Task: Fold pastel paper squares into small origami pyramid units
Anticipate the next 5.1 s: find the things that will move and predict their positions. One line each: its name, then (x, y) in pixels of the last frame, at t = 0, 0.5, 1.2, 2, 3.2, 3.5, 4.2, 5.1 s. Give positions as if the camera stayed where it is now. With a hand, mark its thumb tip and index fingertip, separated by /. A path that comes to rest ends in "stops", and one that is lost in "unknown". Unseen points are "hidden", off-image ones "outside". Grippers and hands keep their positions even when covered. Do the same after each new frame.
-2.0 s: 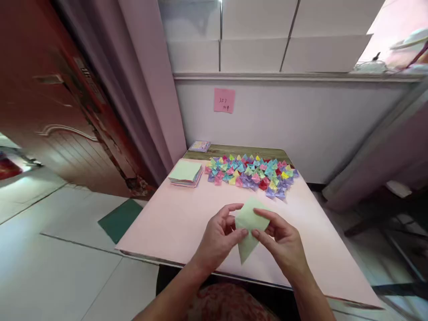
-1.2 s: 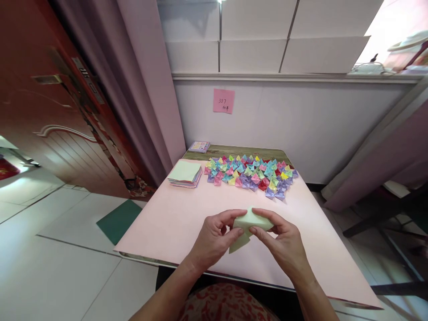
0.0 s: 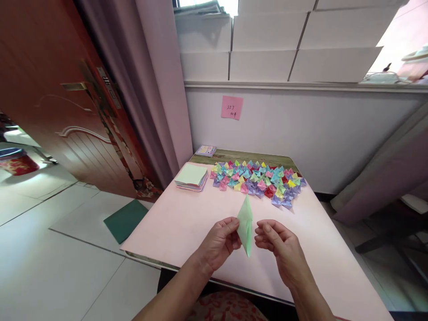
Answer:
light green origami paper: (245, 226) (252, 240) (252, 240) (245, 239) (246, 245) (240, 238) (244, 220) (244, 220)
left hand: (240, 220)/(240, 229) (246, 226)/(251, 235) (245, 227)/(248, 237) (242, 216)/(247, 229) (246, 230)/(247, 230) (241, 223)/(241, 223) (239, 213)/(240, 215) (239, 218)/(240, 216)
right hand: (265, 224)/(259, 225) (260, 224)/(255, 228) (259, 226)/(254, 228) (253, 232)/(250, 237) (252, 238)/(244, 231) (260, 225)/(255, 226) (253, 220)/(249, 216) (249, 223)/(249, 218)

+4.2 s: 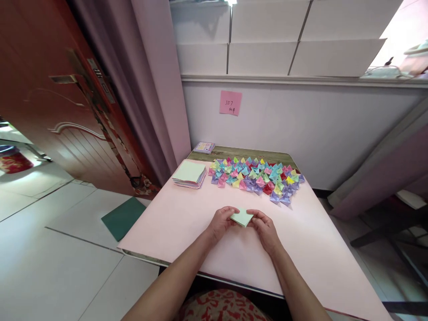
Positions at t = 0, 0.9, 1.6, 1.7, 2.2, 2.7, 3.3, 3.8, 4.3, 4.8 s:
left hand: (237, 210)/(239, 212) (238, 215)/(238, 214) (241, 220)/(238, 215) (240, 219)/(238, 215) (241, 221)/(238, 217) (242, 222)/(241, 215) (243, 224)/(244, 220) (244, 221)/(245, 220) (243, 218)/(240, 220) (244, 220)/(241, 224)
right hand: (252, 218)/(248, 213) (248, 221)/(248, 215) (248, 217)/(248, 216) (248, 217)/(248, 216) (247, 218)/(247, 218) (248, 222)/(249, 219) (249, 221)/(248, 222) (251, 219)/(250, 224) (244, 227)/(248, 214) (247, 222)/(248, 225)

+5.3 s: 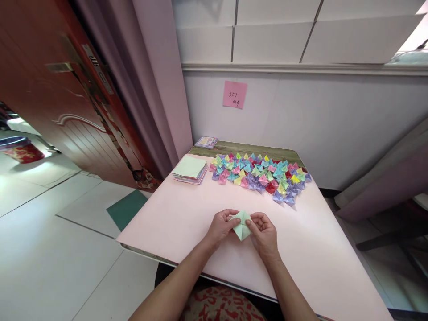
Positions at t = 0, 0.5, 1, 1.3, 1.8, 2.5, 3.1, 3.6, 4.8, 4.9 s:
left hand: (243, 220)/(240, 215) (243, 223)/(239, 223) (239, 217)/(235, 217) (246, 228)/(244, 226) (240, 223)/(240, 214) (229, 219)/(232, 225) (230, 227)/(232, 228) (232, 221)/(232, 221) (237, 238)/(242, 231) (236, 238)/(241, 233)
right hand: (248, 221)/(252, 218) (244, 224)/(246, 215) (248, 223)/(247, 225) (252, 220)/(251, 220) (247, 222)/(246, 221) (243, 224)/(237, 222) (244, 235)/(244, 234) (244, 225)/(249, 235) (242, 226)/(236, 221) (241, 225)/(236, 222)

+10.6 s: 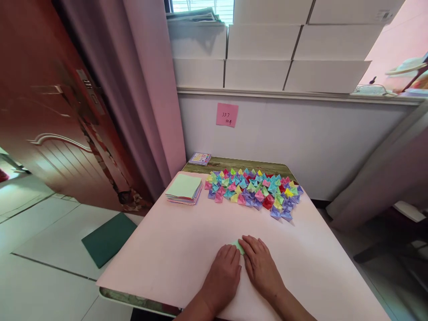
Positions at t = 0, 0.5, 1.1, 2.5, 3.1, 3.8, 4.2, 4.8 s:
light green origami paper: (239, 247) (239, 250) (239, 246) (248, 222) (248, 225) (245, 225) (248, 227) (247, 231)
left hand: (236, 266)/(244, 252) (235, 271)/(243, 256) (236, 242)/(239, 247) (245, 218)/(246, 227) (246, 221)/(244, 228) (240, 218)/(243, 226) (244, 221)/(246, 228) (243, 219)/(250, 225)
right hand: (248, 255)/(239, 241) (249, 262)/(238, 245) (247, 253)/(244, 254) (250, 219)/(251, 225) (251, 221)/(251, 226) (249, 224)/(247, 226) (248, 226)/(247, 223) (253, 230)/(245, 223)

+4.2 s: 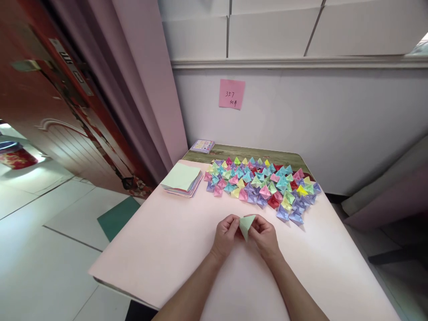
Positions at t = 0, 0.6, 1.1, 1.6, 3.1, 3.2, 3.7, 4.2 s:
left hand: (240, 219)/(243, 226) (239, 218)/(248, 224) (236, 219)/(238, 218) (240, 224)/(243, 222) (238, 221)/(241, 222) (240, 224)/(241, 222) (240, 223)/(241, 226) (240, 222)/(238, 217)

